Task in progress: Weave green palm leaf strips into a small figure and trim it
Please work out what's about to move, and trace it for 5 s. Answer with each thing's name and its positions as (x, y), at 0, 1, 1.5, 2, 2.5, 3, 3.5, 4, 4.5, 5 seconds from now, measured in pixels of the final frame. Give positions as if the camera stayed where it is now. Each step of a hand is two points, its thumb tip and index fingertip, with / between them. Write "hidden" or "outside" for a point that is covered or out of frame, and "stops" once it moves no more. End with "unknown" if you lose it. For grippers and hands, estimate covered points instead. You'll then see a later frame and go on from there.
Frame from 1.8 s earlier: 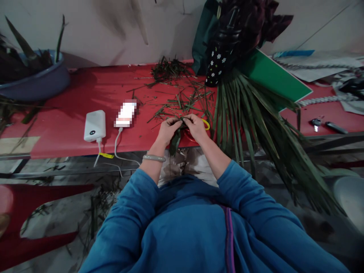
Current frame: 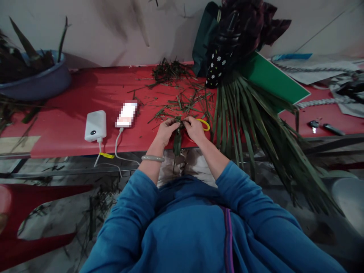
woven green palm leaf figure: (178, 130) (179, 131) (179, 132) (179, 132) (179, 132) (176, 128) (174, 122) (181, 119) (179, 117) (185, 118)
left hand: (181, 124)/(180, 122) (179, 122)/(178, 123) (180, 122)/(180, 122) (181, 120)/(179, 125) (179, 120)/(178, 125) (169, 115)/(171, 119) (174, 120)/(172, 117) (180, 124)/(179, 123) (179, 124)/(178, 123) (184, 127)/(182, 126)
right hand: (184, 122)/(181, 122) (180, 122)/(181, 118) (183, 123)/(183, 123) (182, 124)/(181, 121) (182, 124)/(182, 123) (185, 120)/(183, 119) (189, 117)/(188, 117) (182, 121)/(183, 125) (182, 121)/(181, 118) (189, 116)/(186, 119)

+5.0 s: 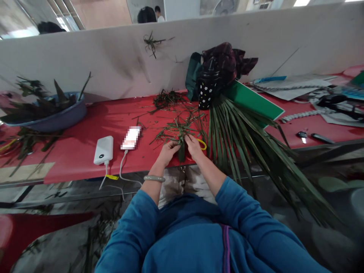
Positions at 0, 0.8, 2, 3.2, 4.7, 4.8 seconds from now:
left hand: (181, 146)/(180, 145) (174, 139)/(173, 141) (179, 144)/(178, 144) stops
right hand: (185, 136)/(183, 139) (181, 141)/(179, 142) stops

